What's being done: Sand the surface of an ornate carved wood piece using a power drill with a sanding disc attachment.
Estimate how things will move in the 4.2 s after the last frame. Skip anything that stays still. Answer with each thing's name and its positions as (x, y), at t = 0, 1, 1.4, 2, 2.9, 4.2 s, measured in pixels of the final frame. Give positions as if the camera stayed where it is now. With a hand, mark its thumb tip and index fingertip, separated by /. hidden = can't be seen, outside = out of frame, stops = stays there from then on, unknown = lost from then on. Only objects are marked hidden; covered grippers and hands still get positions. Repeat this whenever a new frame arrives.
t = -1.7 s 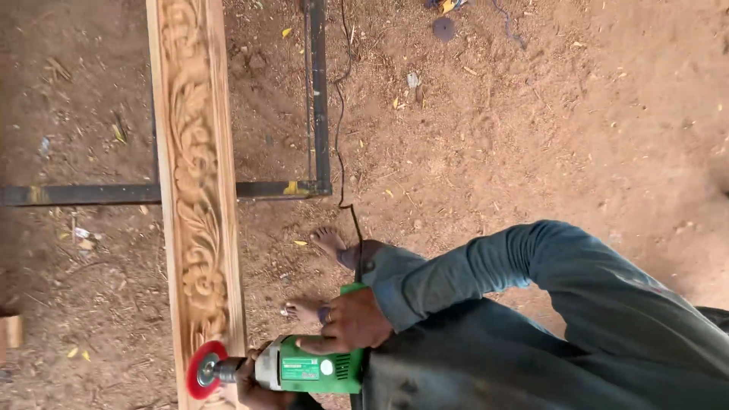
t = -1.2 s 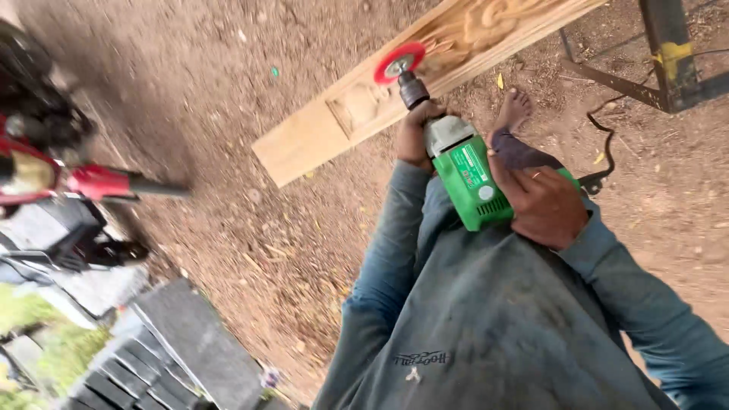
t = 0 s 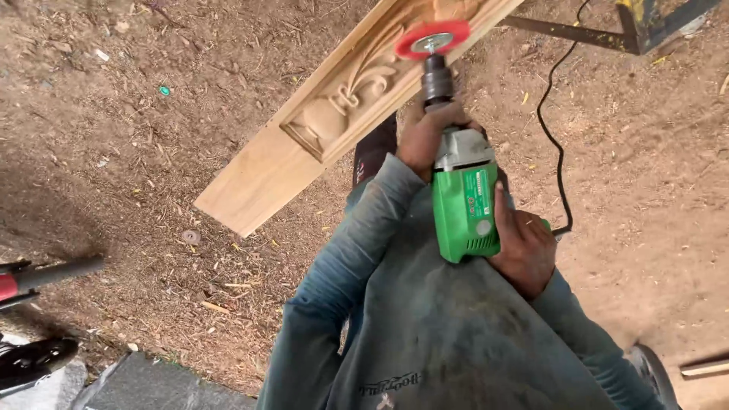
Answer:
green power drill with red sanding disc: (465, 166) (459, 149) (457, 149) (443, 149) (486, 127) (470, 143)
left hand: (460, 114)/(459, 112) (456, 91)/(457, 86) (452, 92)/(453, 91) (436, 94)/(439, 85) (484, 68)/(487, 71) (461, 88)/(461, 84)
right hand: (470, 229)/(497, 186) (466, 212)/(488, 173) (462, 218)/(487, 176) (476, 220)/(484, 174) (498, 198)/(527, 154) (487, 212)/(509, 166)

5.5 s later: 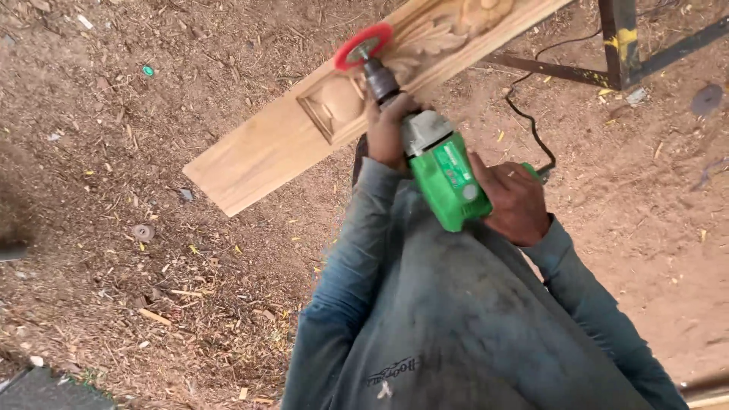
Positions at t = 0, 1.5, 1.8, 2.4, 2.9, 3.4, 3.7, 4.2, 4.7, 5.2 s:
green power drill with red sanding disc: (433, 147) (465, 144) (453, 150) (430, 155) (431, 162) (398, 183) (402, 202) (431, 171) (422, 185) (448, 198)
left hand: (414, 100)/(407, 97) (451, 89)/(451, 88) (439, 101)/(442, 100) (411, 110)/(413, 107) (413, 113)/(417, 111) (370, 140)/(373, 137) (377, 159)/(378, 156) (408, 132)/(410, 130) (397, 141)/(403, 138) (426, 154)/(426, 149)
right hand: (476, 203)/(471, 153) (488, 211)/(500, 153) (473, 209)/(491, 161) (454, 219)/(465, 167) (449, 235)/(464, 177) (450, 234)/(428, 192) (459, 246)/(434, 203) (477, 222)/(464, 182) (479, 237)/(452, 191) (492, 247)/(480, 206)

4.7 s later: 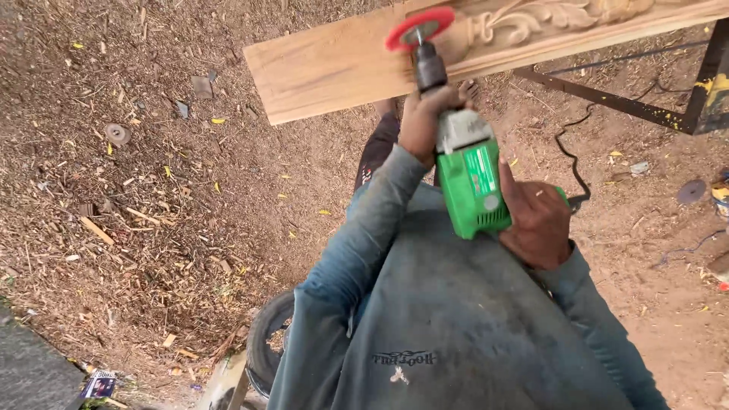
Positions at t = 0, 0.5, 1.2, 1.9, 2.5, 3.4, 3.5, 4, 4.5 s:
green power drill with red sanding disc: (466, 148) (486, 170) (403, 137) (491, 140) (612, 73) (525, 106) (574, 100) (670, 87) (646, 119)
left hand: (456, 95)/(461, 94) (480, 119)/(479, 114) (382, 86)/(388, 85) (475, 87)/(474, 88) (612, 17)/(610, 24) (509, 52)/(512, 57) (578, 43)/(572, 44) (701, 41)/(666, 34) (679, 70)/(661, 65)
right hand: (504, 217)/(504, 159) (511, 232)/(522, 184) (455, 202)/(449, 139) (511, 205)/(535, 148) (603, 152)/(662, 96) (538, 179)/(577, 122) (561, 175)/(614, 121) (631, 159)/(677, 125) (610, 202)/(677, 148)

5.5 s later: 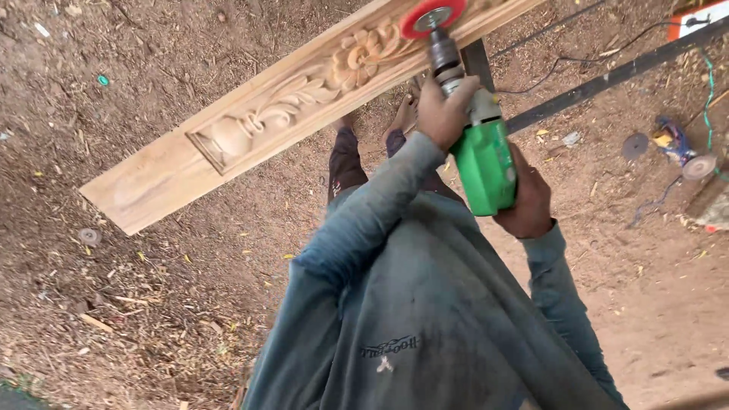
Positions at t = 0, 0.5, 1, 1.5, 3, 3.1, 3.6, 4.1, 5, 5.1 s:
green power drill with red sanding disc: (478, 126) (463, 123) (495, 106) (487, 108) (494, 119) (492, 115) (454, 127) (491, 93) (490, 82) (494, 72)
left hand: (474, 80)/(458, 77) (449, 80)/(437, 73) (483, 58)/(469, 59) (471, 65)/(458, 62) (480, 76)/(471, 73) (483, 71)/(471, 66) (435, 87)/(432, 82) (473, 46)/(462, 43) (469, 38)/(461, 35) (468, 28)/(460, 24)
right hand: (479, 195)/(511, 143) (486, 188)/(501, 131) (508, 177)/(527, 118) (510, 180)/(521, 119) (506, 188)/(526, 129) (510, 188)/(528, 127) (474, 190)/(491, 131) (507, 164)/(530, 104) (519, 162)/(543, 92) (523, 156)/(543, 86)

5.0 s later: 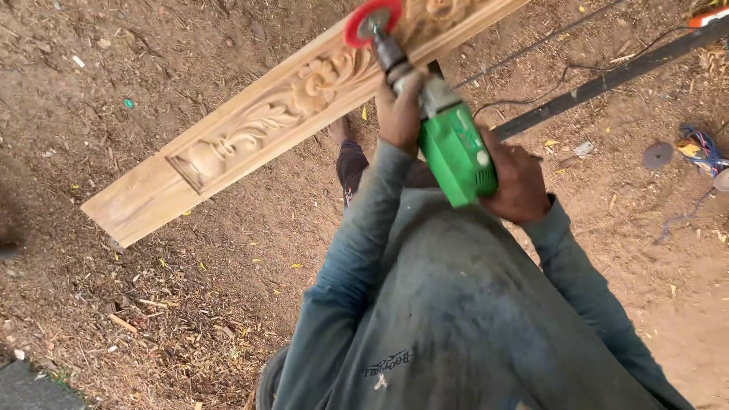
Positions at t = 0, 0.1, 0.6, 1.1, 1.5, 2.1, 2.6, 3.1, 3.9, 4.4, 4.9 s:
green power drill with red sanding disc: (442, 114) (445, 105) (455, 110) (448, 143) (421, 166) (422, 157) (425, 162) (421, 166) (409, 159) (420, 163) (431, 151)
left hand: (421, 75)/(416, 71) (420, 66)/(415, 62) (440, 65)/(430, 66) (436, 99)/(427, 96) (411, 128)/(405, 124) (415, 122)/(410, 119) (425, 126)/(422, 122) (417, 131)/(415, 125) (400, 125)/(399, 116) (407, 120)/(405, 116) (406, 118)/(406, 108)
right hand: (474, 187)/(485, 124) (477, 181)/(485, 118) (469, 182)/(484, 126) (456, 211)/(474, 158) (438, 226)/(450, 180) (428, 219)/(443, 180) (424, 227)/(436, 184) (431, 229)/(444, 185) (422, 219)/(439, 173) (445, 219)/(443, 171) (476, 208)/(452, 167)

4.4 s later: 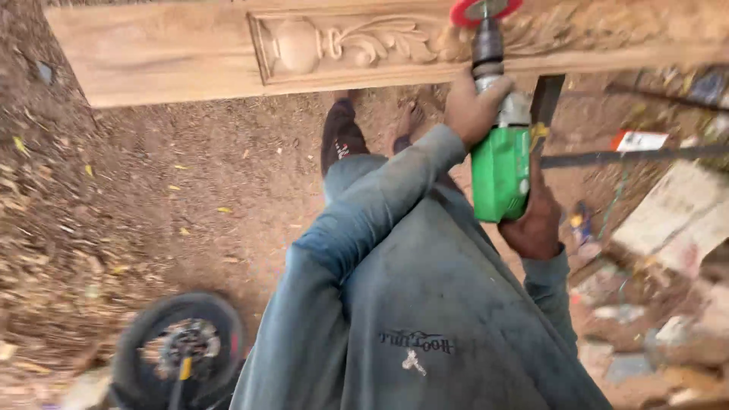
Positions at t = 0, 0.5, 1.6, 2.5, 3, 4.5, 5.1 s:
green power drill with red sanding disc: (501, 129) (521, 122) (544, 116) (542, 114) (528, 101) (515, 76) (524, 72)
left hand: (517, 75)/(501, 71) (513, 73)/(502, 63) (549, 61)/(543, 63) (554, 62)/(543, 67) (545, 52)/(533, 51) (519, 25)/(502, 23) (517, 13)/(498, 21)
right hand: (499, 199)/(537, 148) (540, 201)/(556, 149) (541, 205)/(578, 136) (527, 190)/(565, 133) (506, 182)/(556, 125) (510, 159)/(554, 98) (536, 147)/(562, 85)

